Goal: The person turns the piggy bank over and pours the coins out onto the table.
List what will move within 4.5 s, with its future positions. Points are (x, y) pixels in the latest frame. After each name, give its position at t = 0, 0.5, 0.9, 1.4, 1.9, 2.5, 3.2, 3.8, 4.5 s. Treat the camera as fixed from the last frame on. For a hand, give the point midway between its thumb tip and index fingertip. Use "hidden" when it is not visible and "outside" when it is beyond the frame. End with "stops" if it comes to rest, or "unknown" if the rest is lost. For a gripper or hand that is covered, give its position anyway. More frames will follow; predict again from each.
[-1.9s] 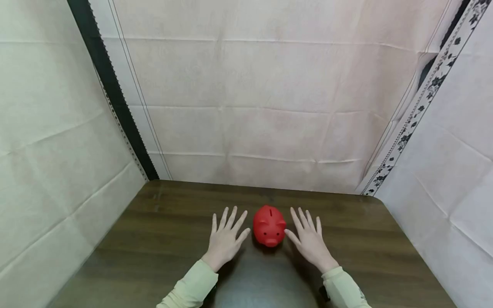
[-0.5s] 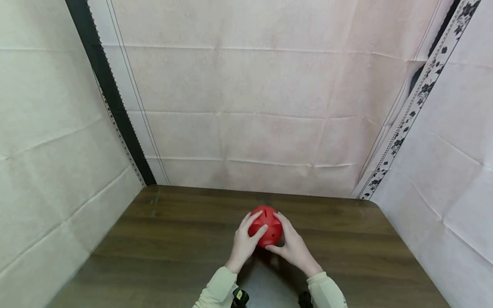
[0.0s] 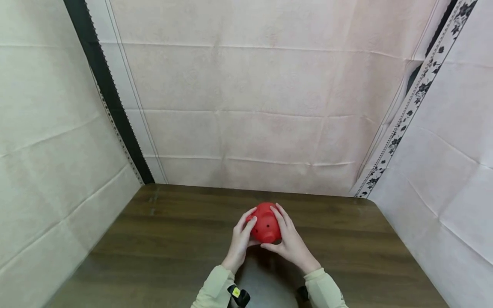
red piggy bank: (264, 223) (262, 227) (265, 221) (267, 230) (266, 226) (268, 223) (269, 232) (265, 241) (265, 235)
round black plug: hidden hidden hidden hidden (278, 218) (272, 213) (269, 224) (268, 230) (268, 226)
left hand: (255, 213) (255, 214) (250, 212) (254, 214) (256, 214) (252, 212) (263, 221) (266, 230) (269, 230)

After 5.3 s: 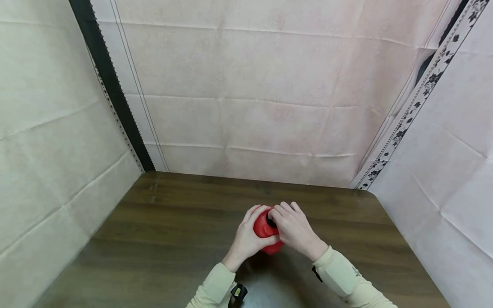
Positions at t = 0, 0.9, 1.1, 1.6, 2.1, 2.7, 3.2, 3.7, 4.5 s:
red piggy bank: (268, 230) (271, 239) (272, 240) (273, 229) (273, 223) (271, 221) (273, 228) (276, 240) (271, 222)
round black plug: (272, 221) (277, 228) (277, 229) (278, 220) (277, 217) (276, 215) (277, 220) (280, 230) (276, 217)
right hand: (271, 221) (272, 231) (273, 231) (275, 222) (275, 217) (272, 216) (274, 223) (277, 232) (273, 218)

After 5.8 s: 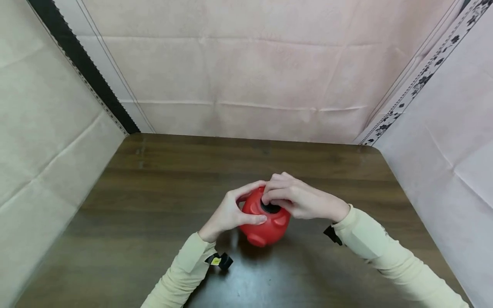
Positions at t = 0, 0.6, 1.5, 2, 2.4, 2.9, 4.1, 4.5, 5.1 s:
red piggy bank: (265, 216) (266, 204) (267, 206) (269, 209) (270, 210) (267, 208) (258, 186) (262, 185) (261, 205)
round black plug: (270, 204) (273, 197) (275, 202) (276, 204) (277, 204) (275, 203) (263, 185) (268, 183) (268, 199)
left hand: (265, 198) (270, 199) (271, 204) (272, 204) (274, 203) (272, 204) (259, 188) (263, 187) (264, 197)
right hand: (267, 206) (272, 197) (273, 204) (275, 206) (279, 200) (274, 202) (261, 185) (266, 184) (270, 196)

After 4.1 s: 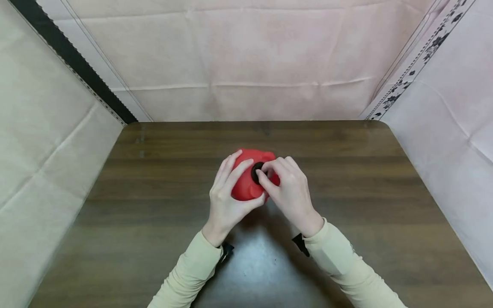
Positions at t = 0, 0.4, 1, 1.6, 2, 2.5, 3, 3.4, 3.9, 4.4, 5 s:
red piggy bank: (254, 175) (258, 173) (259, 194) (252, 175) (242, 159) (253, 169) (253, 166) (250, 164) (254, 166) (254, 172) (252, 175)
round black plug: (260, 173) (264, 171) (265, 188) (259, 170) (255, 158) (259, 162) (258, 164) (255, 167) (258, 166) (259, 171) (259, 174)
left hand: (256, 177) (259, 175) (261, 186) (259, 173) (254, 162) (254, 165) (254, 168) (251, 170) (255, 171) (255, 175) (256, 178)
right hand: (258, 173) (263, 172) (267, 184) (257, 170) (252, 157) (257, 163) (258, 165) (255, 167) (258, 165) (259, 172) (259, 175)

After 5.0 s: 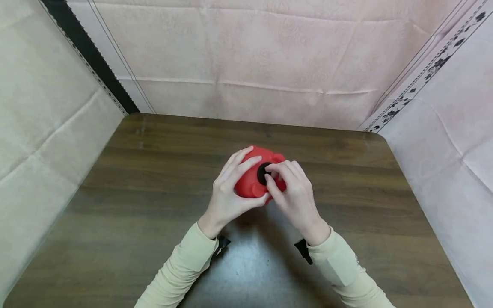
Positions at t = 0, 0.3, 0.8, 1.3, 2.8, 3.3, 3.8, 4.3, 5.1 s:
red piggy bank: (259, 175) (257, 182) (261, 187) (260, 185) (258, 183) (259, 184) (257, 185) (256, 189) (257, 196)
round black plug: (266, 174) (267, 178) (269, 181) (278, 172) (313, 186) (323, 188) (318, 192) (320, 196) (327, 212)
left hand: (262, 177) (263, 179) (266, 181) (265, 179) (255, 171) (256, 172) (255, 173) (256, 179) (253, 186)
right hand: (265, 175) (264, 178) (268, 179) (280, 172) (315, 183) (325, 186) (319, 189) (319, 193) (258, 192)

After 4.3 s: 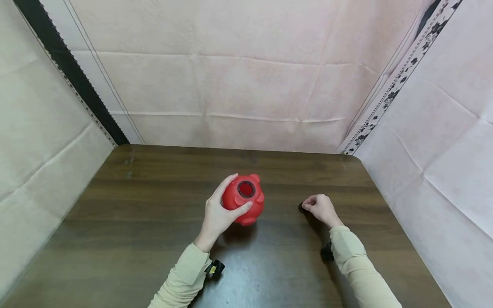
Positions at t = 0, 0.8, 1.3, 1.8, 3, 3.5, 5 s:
left hand: (243, 190) (240, 196) (232, 191) (237, 194) (227, 194) (235, 196) (235, 193)
right hand: (302, 206) (245, 201) (251, 198) (249, 196) (242, 201) (244, 204) (251, 192)

